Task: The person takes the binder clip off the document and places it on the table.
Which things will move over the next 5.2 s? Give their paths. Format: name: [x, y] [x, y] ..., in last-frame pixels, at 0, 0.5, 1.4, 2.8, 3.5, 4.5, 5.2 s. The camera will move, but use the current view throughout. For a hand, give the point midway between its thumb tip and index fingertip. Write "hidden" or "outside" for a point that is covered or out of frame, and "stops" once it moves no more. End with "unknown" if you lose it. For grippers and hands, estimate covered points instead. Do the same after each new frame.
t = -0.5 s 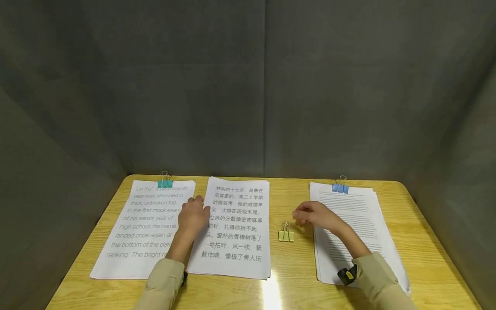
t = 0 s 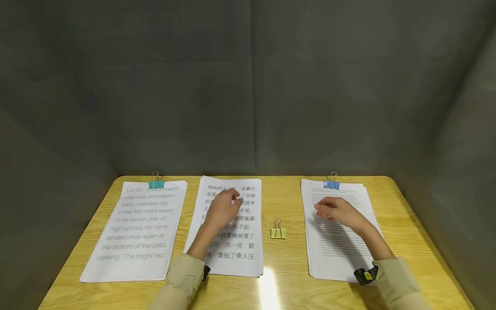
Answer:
paper stack with small dense print: [343, 229] [343, 229] [343, 229] [341, 226] [339, 216] [313, 217] [293, 234]
blue binder clip: [331, 184] [331, 184] [331, 184] [330, 182] [335, 163] [308, 161] [303, 177]
left hand: [243, 195] [281, 201] [294, 206] [299, 209] [300, 197] [280, 199] [265, 212]
right hand: [312, 205] [348, 207] [373, 215] [364, 222] [361, 214] [343, 204] [321, 168]

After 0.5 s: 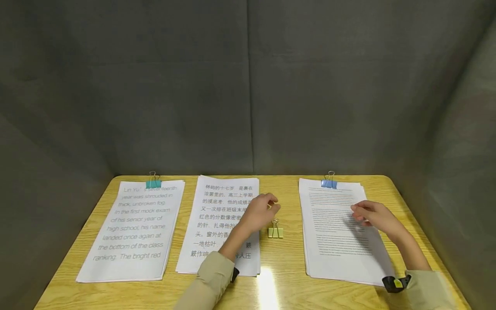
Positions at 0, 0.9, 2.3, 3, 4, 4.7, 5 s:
paper stack with small dense print: [341, 229] [341, 229] [339, 225] [336, 216] [310, 216] [290, 233] [286, 235]
blue binder clip: [329, 183] [329, 183] [327, 182] [332, 163] [305, 160] [300, 176] [298, 180]
left hand: [278, 201] [291, 205] [297, 209] [298, 196] [277, 198] [262, 212] [258, 212]
right hand: [346, 206] [370, 214] [361, 221] [358, 213] [340, 203] [319, 168] [307, 169]

